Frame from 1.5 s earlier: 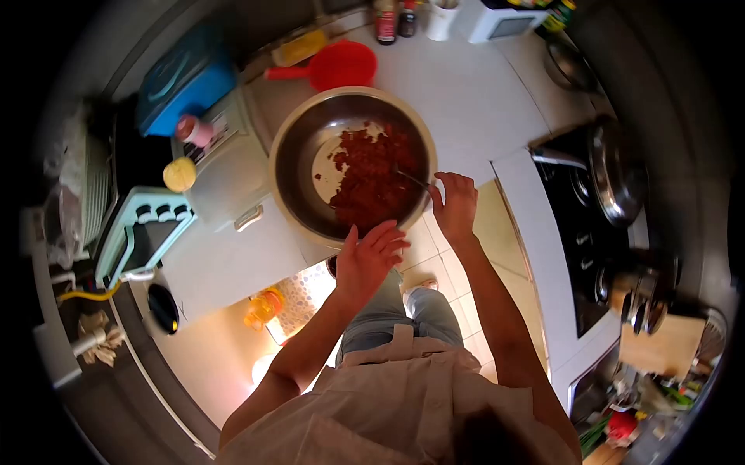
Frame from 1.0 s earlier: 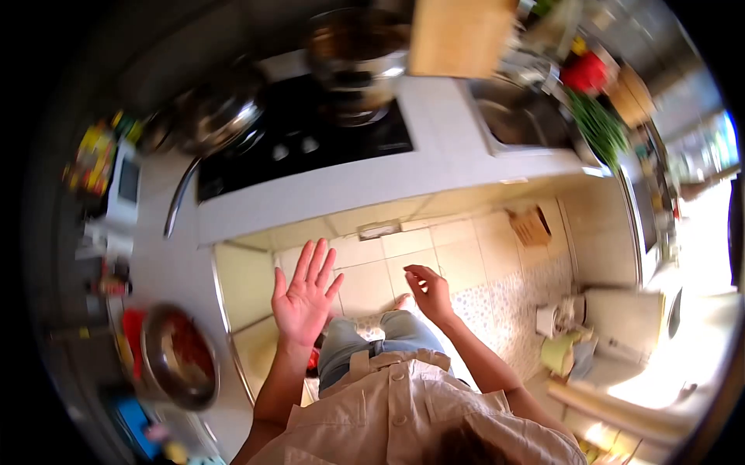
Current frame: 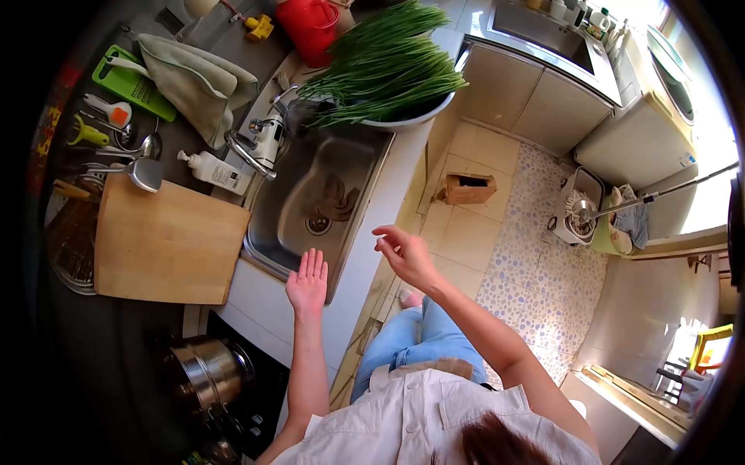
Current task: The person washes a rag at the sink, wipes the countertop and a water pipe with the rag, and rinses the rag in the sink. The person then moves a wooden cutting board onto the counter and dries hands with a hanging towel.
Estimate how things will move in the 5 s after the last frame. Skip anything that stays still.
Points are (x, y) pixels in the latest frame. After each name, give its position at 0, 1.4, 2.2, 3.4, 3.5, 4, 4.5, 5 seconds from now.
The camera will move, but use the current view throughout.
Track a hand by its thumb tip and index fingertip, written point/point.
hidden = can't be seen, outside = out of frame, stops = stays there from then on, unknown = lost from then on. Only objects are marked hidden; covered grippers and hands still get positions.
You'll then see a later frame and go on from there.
gray-brown rag: (336, 200) (336, 200) (330, 213) (308, 200) (310, 202) (311, 201) (302, 192) (319, 192)
left hand: (292, 272)/(307, 254) (290, 194)/(303, 190) (302, 203)/(312, 199) (282, 195)/(291, 192) (290, 188)/(294, 191) (286, 198)/(284, 198) (278, 197)/(282, 192) (305, 181)/(307, 183)
right hand: (380, 242)/(377, 234) (298, 194)/(299, 193) (312, 208)/(313, 202) (274, 172)/(276, 179) (278, 167)/(280, 175) (289, 174)/(294, 180) (288, 186)/(284, 183) (287, 167)/(302, 174)

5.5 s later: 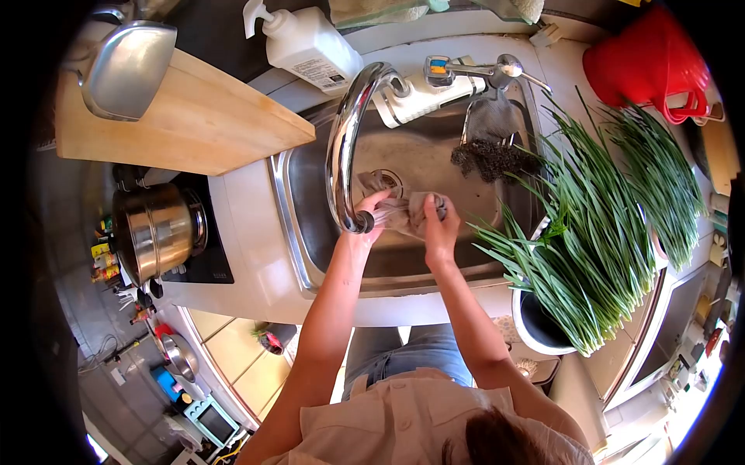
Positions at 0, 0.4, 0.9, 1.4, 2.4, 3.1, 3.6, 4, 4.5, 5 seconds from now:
gray-brown rag: (403, 213) (408, 215) (386, 212) (383, 215) (386, 265) (404, 251) (409, 252) (355, 255) (236, 387) (235, 411)
left hand: (381, 187)/(389, 193) (383, 208)/(394, 210) (399, 230)/(400, 231) (411, 225)/(402, 222) (369, 269)/(393, 274) (404, 266)/(397, 266) (414, 270)/(406, 272) (354, 265)/(351, 257) (227, 396)/(230, 389) (220, 429)/(216, 419)
right hand: (429, 195)/(426, 201) (432, 207)/(440, 198) (396, 168)/(386, 167) (386, 176)/(396, 177) (399, 227)/(382, 216) (391, 204)/(397, 213) (398, 215)/(406, 223) (395, 226)/(403, 214) (233, 381)/(241, 372) (232, 397)/(234, 393)

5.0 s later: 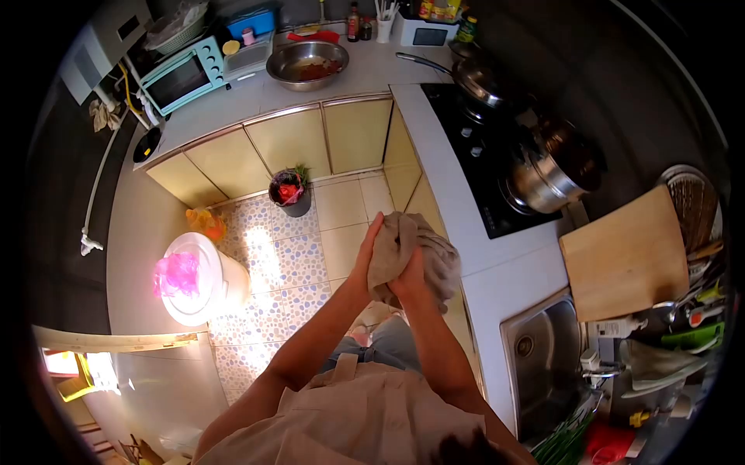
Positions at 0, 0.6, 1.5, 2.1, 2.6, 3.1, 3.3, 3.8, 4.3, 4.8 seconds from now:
gray-brown rag: (413, 256) (393, 122) (446, 79) (386, 55) (364, 46) (349, 56) (358, 68) (364, 84) (262, 95) (214, 104)
left hand: (378, 214)/(410, 217) (380, 114)/(386, 116) (340, 31)/(344, 34) (346, 30)/(352, 36) (325, 42)/(331, 44) (294, 62)/(294, 65) (280, 77)/(279, 81) (252, 117)/(255, 120) (236, 144)/(241, 147) (207, 164)/(211, 166)
right hand: (403, 235)/(391, 227) (394, 122)/(391, 124) (446, 66)/(455, 76) (385, 62)/(382, 51) (356, 49)/(361, 48) (338, 65)/(338, 58) (342, 79)/(343, 68) (356, 90)/(364, 79) (261, 99)/(267, 88) (205, 118)/(212, 106)

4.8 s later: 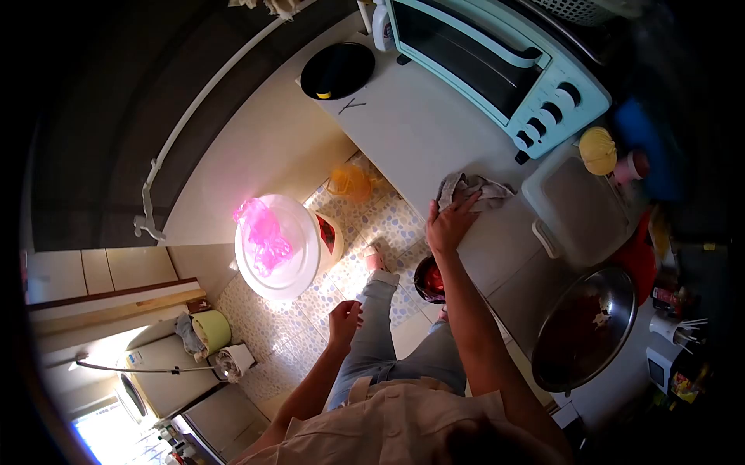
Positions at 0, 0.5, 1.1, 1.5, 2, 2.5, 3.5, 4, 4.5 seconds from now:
gray-brown rag: (473, 193) (475, 188) (367, 110) (397, 74) (498, 226) (498, 229) (388, 138) (371, 68) (376, 60)
round black pan with a blue strip: (338, 71) (338, 71) (338, 71) (338, 71) (338, 71) (338, 71) (339, 70) (316, 95) (302, 97)
small thin dark clip: (350, 106) (356, 105) (346, 105) (337, 96) (369, 32) hidden hidden hidden hidden
left hand: (357, 306)/(361, 306) (352, 112)/(349, 103) (340, 109)/(341, 107) (337, 104)/(340, 103) (363, 42)/(366, 36) (572, 26)/(576, 18) (319, 85)/(328, 95) (286, 115)/(293, 114) (273, 120)/(278, 117)
right hand: (436, 201)/(466, 192) (461, 201)/(484, 188) (372, 137)/(368, 115) (392, 94)/(403, 71) (479, 246)/(496, 227) (464, 241)/(491, 227) (382, 174)/(381, 141) (370, 73)/(371, 53) (375, 61)/(381, 51)

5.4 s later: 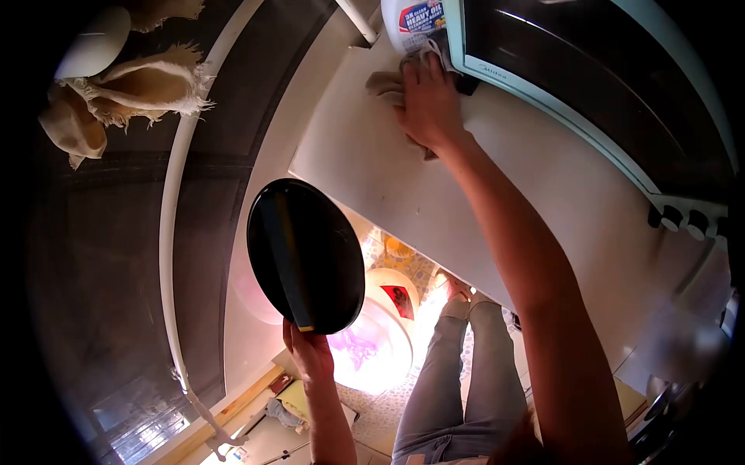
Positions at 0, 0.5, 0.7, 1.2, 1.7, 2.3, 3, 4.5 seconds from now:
gray-brown rag: (410, 96) (447, 177) (415, 99) (418, 89) (411, 102) (487, 124) (566, 290) (178, 382)
round black pan with a blue strip: (306, 256) (300, 278) (313, 275) (316, 275) (305, 286) (326, 234) (383, 154) (383, 154)
left hand: (290, 320)/(293, 306) (290, 337)/(292, 324) (297, 338)/(297, 323) (295, 336)/(297, 322) (287, 346)/(286, 331) (304, 300)/(307, 284) (362, 223)/(373, 225) (223, 438)/(210, 437)
right hand: (407, 94)/(410, 67) (441, 232)/(443, 186) (411, 98)/(427, 72) (416, 90)/(424, 86) (401, 99)/(422, 67) (500, 151)/(494, 112) (555, 314)/(572, 286) (190, 383)/(174, 385)

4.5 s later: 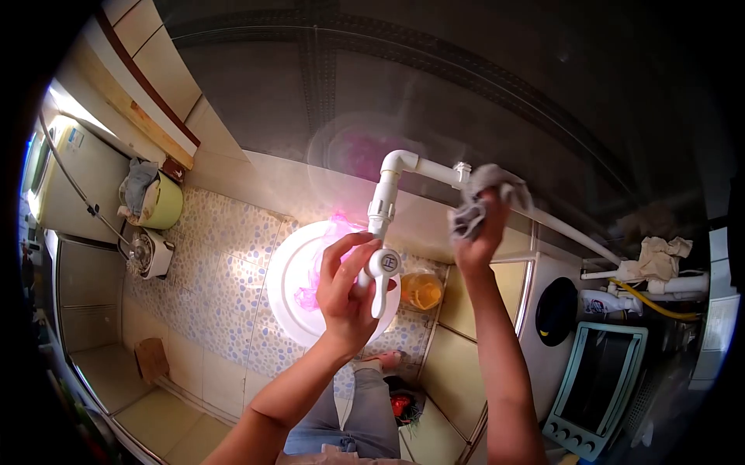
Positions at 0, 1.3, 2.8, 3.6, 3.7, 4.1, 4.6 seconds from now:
gray-brown rag: (487, 198) (591, 243) (409, 264) (338, 269) (306, 242) (361, 173) (343, 274)
left hand: (381, 273)/(375, 244) (392, 270)/(359, 234) (334, 266)/(341, 236) (333, 253)/(345, 238) (305, 222)/(318, 205) (411, 176)/(413, 159) (346, 284)/(355, 262)
right hand: (469, 210)/(484, 190) (571, 260)/(592, 240) (421, 267)/(413, 243) (366, 315)/(408, 272) (350, 301)/(398, 252) (361, 271)/(378, 239) (370, 274)/(397, 249)

